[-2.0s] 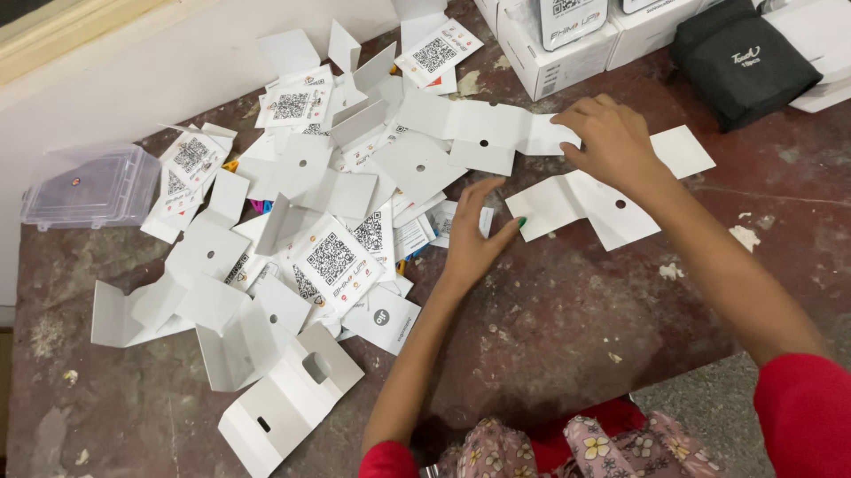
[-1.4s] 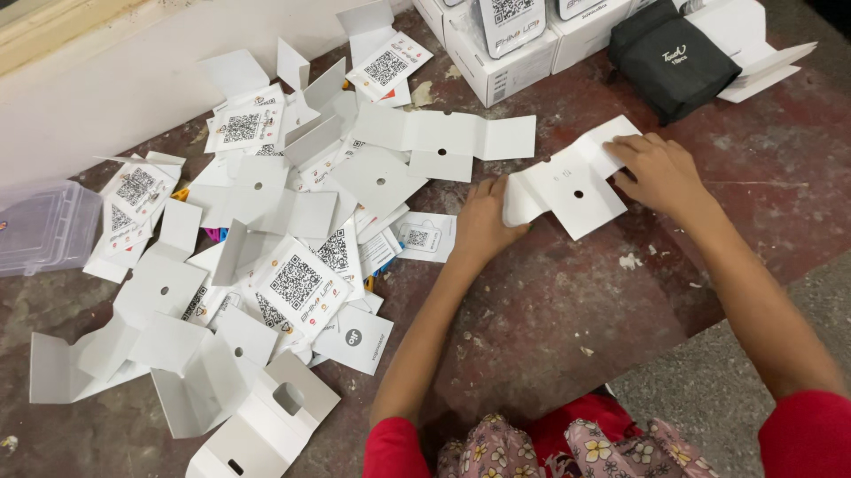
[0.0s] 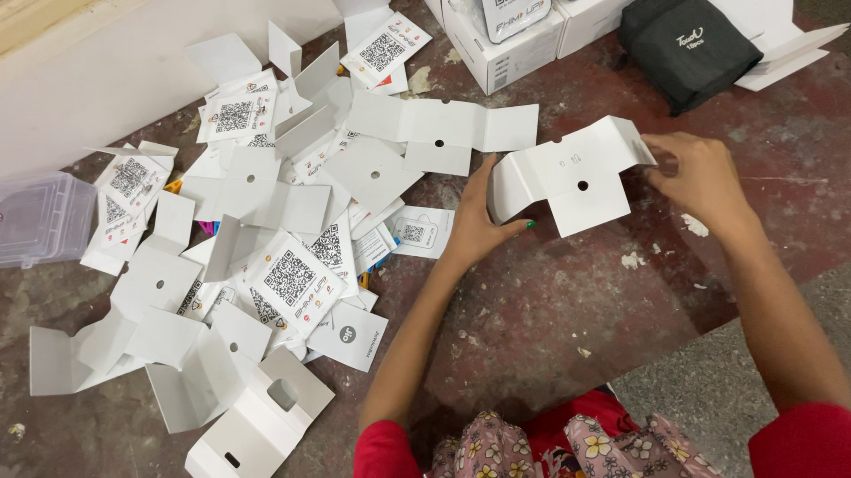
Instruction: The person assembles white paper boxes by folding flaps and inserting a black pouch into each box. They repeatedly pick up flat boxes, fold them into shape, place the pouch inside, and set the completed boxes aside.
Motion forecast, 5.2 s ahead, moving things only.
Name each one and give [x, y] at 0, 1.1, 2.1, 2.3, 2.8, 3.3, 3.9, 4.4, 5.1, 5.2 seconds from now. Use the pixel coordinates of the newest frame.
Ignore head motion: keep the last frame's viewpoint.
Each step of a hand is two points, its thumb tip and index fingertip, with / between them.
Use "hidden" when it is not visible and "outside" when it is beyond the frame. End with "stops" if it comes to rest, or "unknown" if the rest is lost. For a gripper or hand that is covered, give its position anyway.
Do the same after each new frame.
white cardboard insert with round hole: [578, 174] [568, 185] [568, 185] [568, 185] [568, 185] [568, 185] [569, 201] [543, 111] [527, 108] [528, 109]
white cardboard insert with round hole: [440, 133] [445, 119] [506, 152] [522, 139] [537, 111] [529, 112] [529, 109] hidden hidden hidden
left hand: [530, 227]/[491, 152] [459, 217]/[448, 192] [491, 187]/[458, 114] [491, 171]/[455, 97] [501, 151]/[465, 84] [495, 156]/[456, 94] [508, 241]/[490, 181] [485, 154]/[462, 87] [481, 154]/[452, 92] [480, 153]/[452, 93]
right hand: [648, 172]/[640, 134] [496, 119]/[487, 97] [586, 98]/[593, 60] [579, 128]/[576, 93] [581, 95]/[573, 61] [598, 127]/[593, 90] [629, 207]/[602, 139] [596, 121]/[581, 43] [576, 109]/[557, 44] [576, 109]/[557, 46]

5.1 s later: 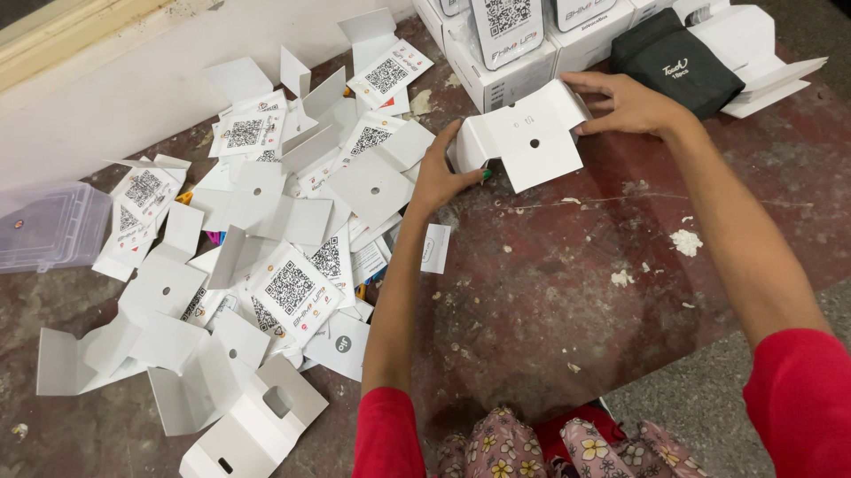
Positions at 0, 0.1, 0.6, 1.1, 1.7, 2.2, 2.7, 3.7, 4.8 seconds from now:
white cardboard insert with round hole: [531, 133] [532, 134] [531, 130] [512, 151] [512, 151] [512, 151] [512, 151] hidden hidden
white cardboard insert with round hole: [372, 187] [372, 187] [372, 187] [372, 187] [372, 187] [358, 163] [413, 132] [521, 145] [537, 145]
left hand: [486, 175]/[460, 116] [485, 174]/[460, 116] [486, 173]/[456, 118] [488, 183]/[447, 117] [368, 226]/[336, 187] [355, 232]/[338, 217] [413, 192]/[346, 135] [494, 183]/[453, 101] [497, 179]/[468, 133]
right hand: [579, 136]/[561, 74] [578, 136]/[561, 76] [578, 138]/[559, 83] [571, 121]/[558, 67] [412, 221]/[379, 194] [372, 157]/[365, 152] [492, 123]/[499, 90] [571, 142]/[561, 95] [571, 143]/[578, 94]

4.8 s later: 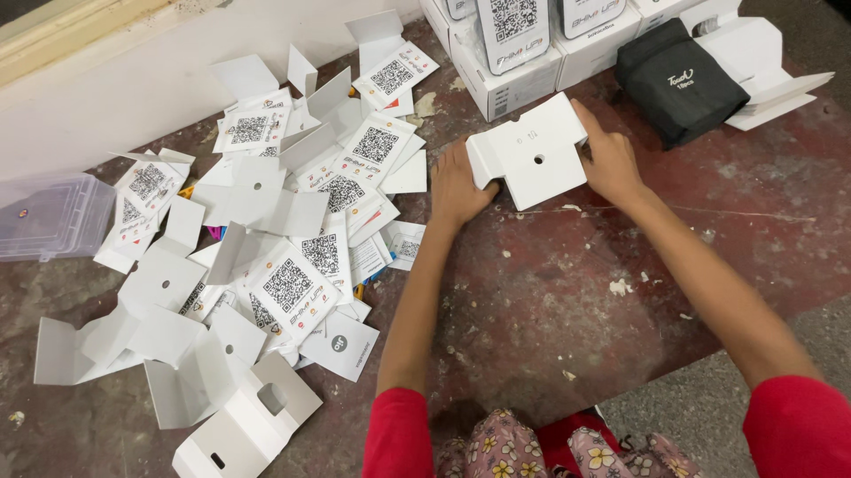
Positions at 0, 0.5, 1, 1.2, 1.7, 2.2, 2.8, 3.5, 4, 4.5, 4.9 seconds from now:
white cardboard insert with round hole: [255, 190] [255, 190] [255, 190] [255, 190] [255, 190] [255, 190] [318, 229] [557, 115] [547, 142] [551, 146] [556, 147]
left hand: [495, 182]/[467, 137] [499, 193]/[453, 128] [502, 200]/[449, 128] [496, 200]/[442, 127] [381, 217]/[344, 174] [304, 261]/[276, 239] [308, 250]/[237, 190] [509, 160]/[480, 90] [509, 166]/[476, 102] [507, 177]/[476, 115] [493, 175]/[465, 124]
right hand: [569, 148]/[577, 99] [580, 162]/[574, 115] [621, 152]/[618, 92] [596, 136]/[586, 98] [389, 192]/[376, 170] [310, 244]/[300, 211] [390, 177]/[387, 172] [647, 94]/[627, 55] [629, 133]/[617, 104] [638, 142]/[617, 105] [599, 136]/[581, 100]

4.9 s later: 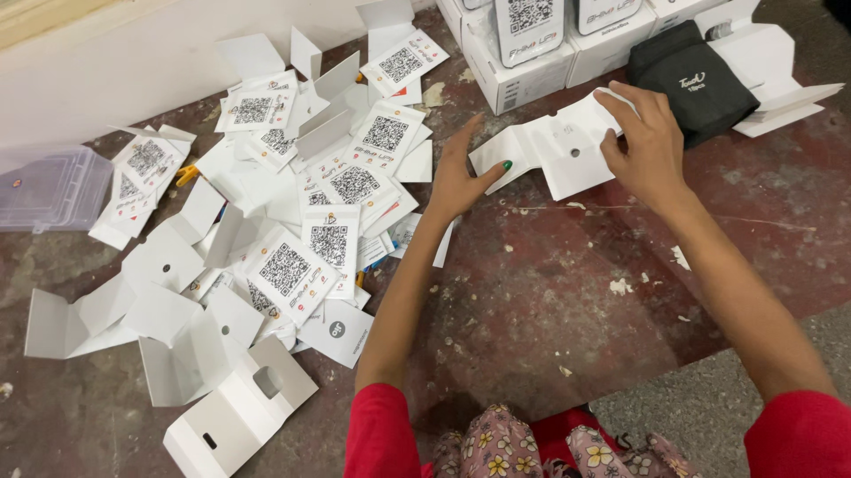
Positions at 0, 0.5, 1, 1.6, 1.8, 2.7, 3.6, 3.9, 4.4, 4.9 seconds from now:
white cardboard insert with round hole: [570, 143] [545, 163] [545, 163] [545, 163] [545, 163] [545, 163] [545, 163] [545, 163] [545, 163] hidden
white cardboard insert with round hole: [222, 328] [222, 328] [222, 328] [222, 328] [222, 328] [213, 328] [261, 280] [296, 251] [400, 211] [549, 137]
left hand: [503, 168]/[478, 115] [409, 196]/[388, 154] [477, 215]/[458, 170] [362, 240]/[335, 203] [287, 279]/[259, 251] [212, 333]/[191, 317] [217, 333]/[200, 317] [240, 320]/[204, 305] [359, 211]/[311, 185] [501, 170]/[477, 96]
right hand: [613, 134]/[598, 96] [447, 189]/[429, 163] [572, 158]/[572, 155] [376, 225]/[369, 214] [310, 267]/[302, 255] [235, 320]/[211, 273] [293, 255]/[288, 232] [330, 228]/[323, 197] [414, 204]/[400, 185] [603, 144]/[577, 177]

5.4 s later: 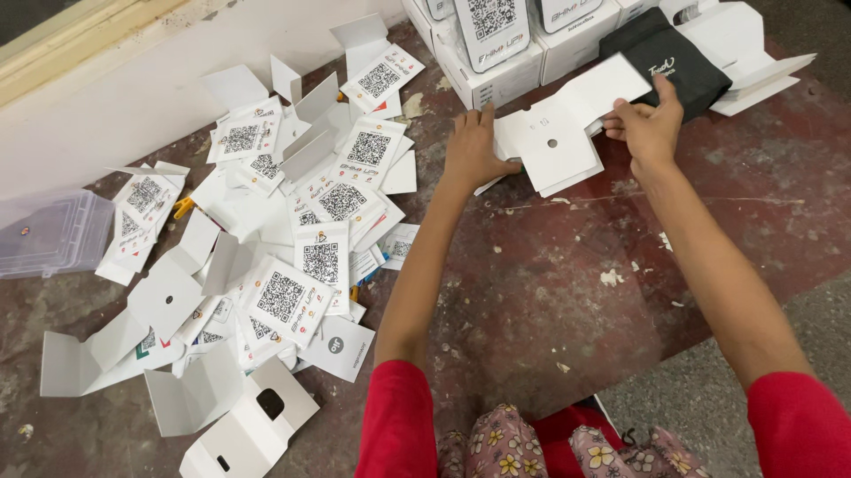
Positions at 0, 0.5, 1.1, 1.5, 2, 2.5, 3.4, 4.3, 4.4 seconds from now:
white cardboard insert with round hole: [548, 135] [541, 142] [530, 119] [525, 127] [532, 147] stops
white cardboard insert with two slots: [249, 429] [249, 429] [249, 429] [249, 429] [249, 429] [249, 429] [250, 419] [416, 233] [470, 215]
left hand: [518, 167]/[487, 100] [513, 180]/[489, 108] [495, 157]/[471, 93] [488, 164]/[468, 97] [502, 178]/[471, 118] [490, 186]/[450, 119] [223, 387]/[182, 358] [393, 208]/[432, 197] [454, 191]/[490, 187]
right hand: [618, 101]/[653, 74] [608, 130]/[605, 104] [575, 133]/[577, 88] [587, 111]/[566, 74] [584, 126]/[557, 75] [543, 134]/[510, 102] [276, 419]/[188, 372] [424, 241]/[400, 181] [487, 219]/[471, 161]

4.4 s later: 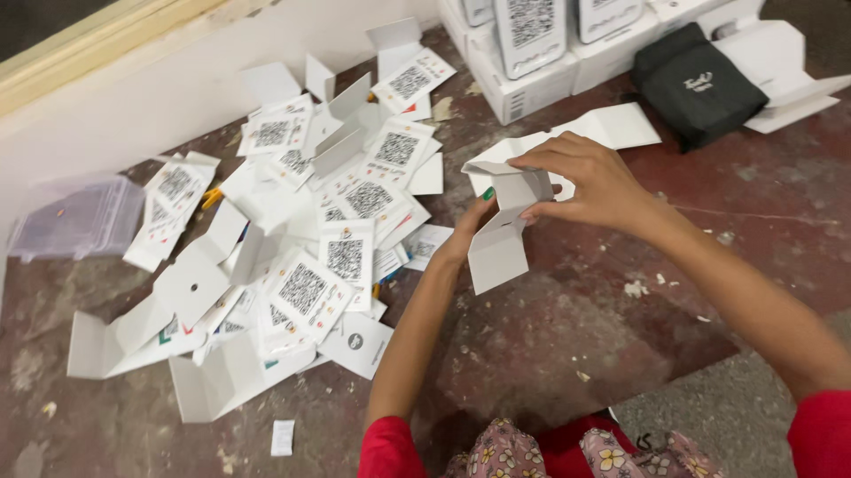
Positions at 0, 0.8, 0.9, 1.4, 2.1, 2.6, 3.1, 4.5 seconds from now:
white cardboard insert with two slots: [503, 219] [808, 57] [800, 54] [764, 52] [771, 48] [758, 52] [758, 58] hidden
left hand: [490, 193]/[523, 193] [699, 165]/[703, 98] [699, 166]/[709, 101] [686, 168]/[699, 112] [681, 170]/[696, 112] [677, 166]/[693, 113] [676, 159]/[691, 119] [291, 276]/[273, 272]
right hand: [525, 221]/[513, 163] [831, 33]/[845, 17] [820, 30]/[816, 4] [756, 63]/[740, 8] [724, 76]/outside [719, 81]/[776, 17] [730, 80]/[777, 28] [329, 262]/[313, 234]

